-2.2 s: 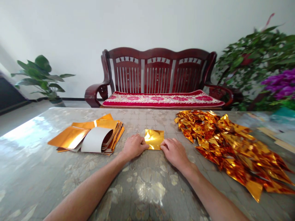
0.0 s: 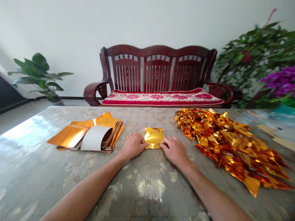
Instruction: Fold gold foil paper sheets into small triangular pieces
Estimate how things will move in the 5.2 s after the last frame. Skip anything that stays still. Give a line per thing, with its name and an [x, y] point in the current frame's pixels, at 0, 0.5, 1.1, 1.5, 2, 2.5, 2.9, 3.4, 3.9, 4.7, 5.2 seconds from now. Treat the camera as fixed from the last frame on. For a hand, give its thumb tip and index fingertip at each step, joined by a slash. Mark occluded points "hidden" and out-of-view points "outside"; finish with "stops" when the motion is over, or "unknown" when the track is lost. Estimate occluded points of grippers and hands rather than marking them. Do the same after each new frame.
left hand: [146, 144]/[143, 146] [146, 144]/[143, 146] [152, 151]/[154, 150] [147, 155]/[151, 153] [153, 161]/[155, 160] [155, 160]/[156, 161] [156, 159]/[154, 161] [156, 158]/[155, 160] [156, 160]/[155, 161] [151, 144]/[153, 146] [152, 148]/[151, 151]
right hand: [161, 144]/[163, 147] [161, 144]/[163, 147] [158, 148]/[156, 147] [167, 153]/[162, 149] [166, 145]/[166, 146] [168, 144]/[168, 142] [167, 145]/[168, 144] [168, 145]/[168, 144] [168, 144]/[167, 145] [161, 144]/[159, 142] [159, 149]/[160, 152]

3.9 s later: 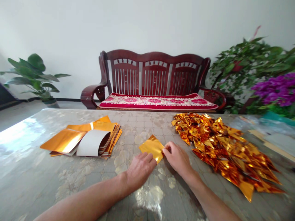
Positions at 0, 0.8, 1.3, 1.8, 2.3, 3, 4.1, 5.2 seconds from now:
left hand: [154, 165]/[153, 167] [150, 149]/[152, 152] [151, 153]/[149, 156] [147, 150]/[147, 153] [146, 148]/[147, 149] [150, 150]/[149, 152] [147, 148]/[143, 152] [148, 149]/[143, 150]
right hand: [166, 149]/[165, 149] [160, 150]/[157, 147] [157, 154]/[158, 157] [160, 151]/[158, 153] [160, 148]/[160, 151] [159, 151]/[161, 155] [161, 151]/[161, 153] [161, 151]/[161, 151]

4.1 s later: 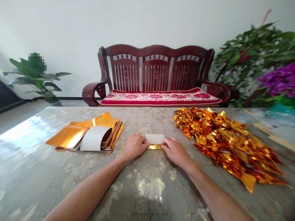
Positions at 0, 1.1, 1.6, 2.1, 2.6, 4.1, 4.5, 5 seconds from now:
small gold foil sheet: [154, 141] [155, 141] [155, 142] [155, 141] [155, 142] [156, 143] [157, 151] [158, 155]
left hand: [149, 143]/[145, 146] [149, 143]/[145, 145] [149, 145]/[148, 141] [153, 152]/[157, 152] [151, 157]/[154, 155] [144, 145]/[150, 140] [141, 142]/[148, 134] [154, 155]/[156, 151]
right hand: [162, 145]/[162, 148] [162, 146]/[162, 145] [162, 146]/[163, 146] [163, 146]/[163, 143] [165, 146]/[165, 140] [163, 143]/[160, 148] [164, 145]/[159, 143] [164, 147]/[159, 142]

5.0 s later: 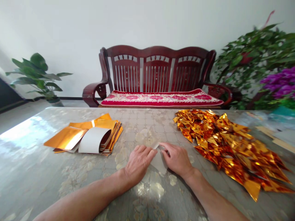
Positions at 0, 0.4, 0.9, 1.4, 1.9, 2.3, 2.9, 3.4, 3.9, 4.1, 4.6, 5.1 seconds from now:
small gold foil sheet: [158, 159] [155, 160] [156, 158] [155, 151] [154, 148] stops
left hand: [153, 159]/[156, 155] [152, 159]/[153, 157] [153, 165]/[153, 157] [150, 155]/[150, 156] [149, 152]/[150, 154] [146, 149]/[144, 153] [144, 149]/[141, 152] [144, 148]/[141, 152] [142, 147]/[139, 151] [143, 148]/[140, 151] [147, 149]/[146, 151] [153, 165]/[152, 151]
right hand: [164, 150]/[159, 145] [161, 153]/[158, 151] [167, 162]/[161, 160] [162, 153]/[163, 154] [162, 145]/[160, 148] stops

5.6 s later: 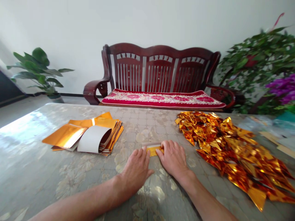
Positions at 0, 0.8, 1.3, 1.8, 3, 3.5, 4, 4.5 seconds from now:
small gold foil sheet: [153, 150] [152, 149] [153, 145] stops
left hand: [153, 170]/[150, 152] [147, 157]/[149, 157] [149, 154]/[149, 153] [150, 153]/[148, 154] [148, 150]/[148, 152] [147, 150]/[147, 152] [147, 152]/[148, 154] [150, 151]/[147, 153]
right hand: [159, 149]/[163, 148] [155, 156]/[153, 155] [157, 151]/[158, 155] [154, 151]/[154, 153] [155, 150]/[154, 151] [155, 151]/[156, 153] [155, 150]/[156, 154] [152, 154]/[153, 154]

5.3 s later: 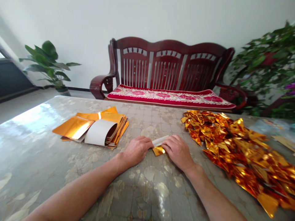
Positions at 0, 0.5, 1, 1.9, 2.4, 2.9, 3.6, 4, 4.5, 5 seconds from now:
left hand: [148, 147]/[154, 149] [158, 148]/[153, 147] [154, 146]/[151, 148] [154, 146]/[152, 148] [155, 148]/[156, 142] [160, 155]/[163, 154] [158, 159]/[162, 155] stops
right hand: [163, 144]/[163, 147] [164, 142]/[165, 146] [163, 143]/[164, 144] [171, 142]/[168, 138] [170, 141]/[169, 138] [170, 142]/[169, 139] [171, 141]/[171, 138] [172, 142]/[170, 139] [169, 143]/[171, 138] [166, 145]/[172, 136]

